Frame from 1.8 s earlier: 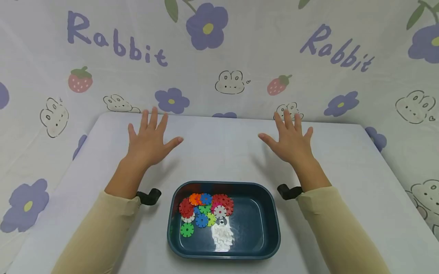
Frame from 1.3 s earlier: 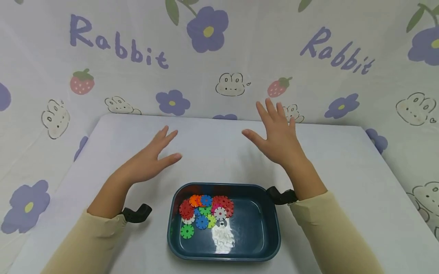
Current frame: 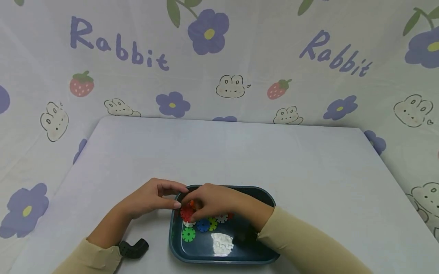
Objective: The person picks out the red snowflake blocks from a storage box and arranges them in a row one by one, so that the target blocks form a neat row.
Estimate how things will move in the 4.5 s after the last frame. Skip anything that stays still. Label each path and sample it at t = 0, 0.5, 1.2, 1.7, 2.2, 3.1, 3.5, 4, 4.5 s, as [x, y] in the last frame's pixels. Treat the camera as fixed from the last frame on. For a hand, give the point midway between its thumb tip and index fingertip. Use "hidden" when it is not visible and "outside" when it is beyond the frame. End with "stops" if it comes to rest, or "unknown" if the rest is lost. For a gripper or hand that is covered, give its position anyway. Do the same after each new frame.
red snowflake block: [187, 215] [187, 214] [193, 215] [214, 158] [241, 137] [240, 147] stops
right hand: [192, 207] [194, 208] [198, 212] [215, 159] [240, 138] [241, 144] stops

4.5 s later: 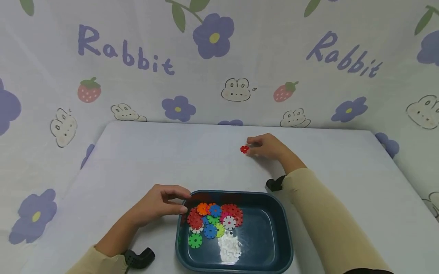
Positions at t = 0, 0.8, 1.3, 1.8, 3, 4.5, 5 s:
red snowflake block: hidden hidden hidden hidden hidden [243, 148] [258, 141]
red snowflake block: [195, 221] [195, 221] [195, 221] [194, 226] [198, 242] stops
right hand: [248, 146] [207, 174] [204, 215] [200, 219] [204, 220] [243, 148] [257, 141]

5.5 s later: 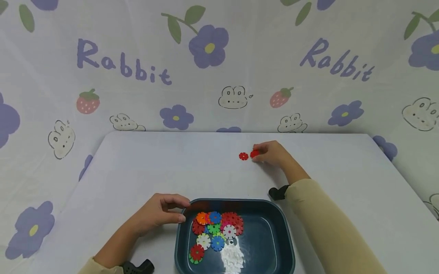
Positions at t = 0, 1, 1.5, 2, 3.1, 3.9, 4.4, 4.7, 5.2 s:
red snowflake block: [197, 252] [197, 252] [197, 252] [197, 252] [197, 252] [198, 249] [195, 247] [198, 243] [197, 225]

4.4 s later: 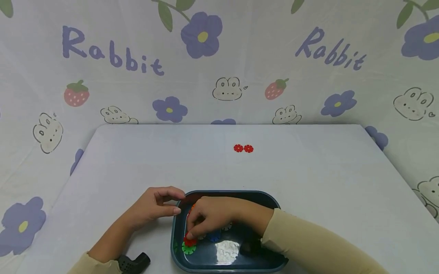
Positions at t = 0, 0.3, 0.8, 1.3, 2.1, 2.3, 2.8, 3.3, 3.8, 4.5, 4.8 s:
red snowflake block: [190, 241] [193, 236] [192, 219] [230, 140] [262, 147] [261, 148] [259, 149] stops
right hand: [197, 228] [197, 226] [198, 211] [232, 142] [260, 144] [259, 145] [259, 146] [258, 147] [258, 147] [257, 143] [246, 134]

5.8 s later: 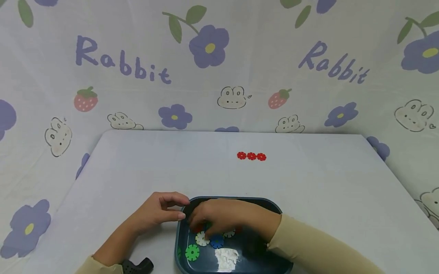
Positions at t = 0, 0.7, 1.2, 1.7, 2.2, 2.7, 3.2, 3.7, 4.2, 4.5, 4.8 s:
red snowflake block: [197, 227] [194, 231] [196, 230] [196, 230] [197, 221] [244, 147] [274, 150] [273, 156] stops
right hand: [203, 225] [200, 223] [201, 225] [198, 225] [201, 215] [243, 147] [270, 148] [270, 153] stops

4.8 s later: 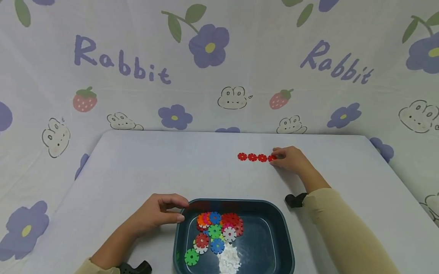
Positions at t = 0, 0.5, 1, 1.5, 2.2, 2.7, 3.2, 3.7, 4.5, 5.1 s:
red snowflake block: [202, 240] [202, 240] [202, 240] [202, 240] [202, 239] [202, 243] [202, 241] [204, 220] [258, 147] [285, 151]
right hand: [270, 155] [270, 155] [250, 142] [207, 191] [202, 232] [208, 235] [204, 234] [207, 214] [255, 148] [281, 150]

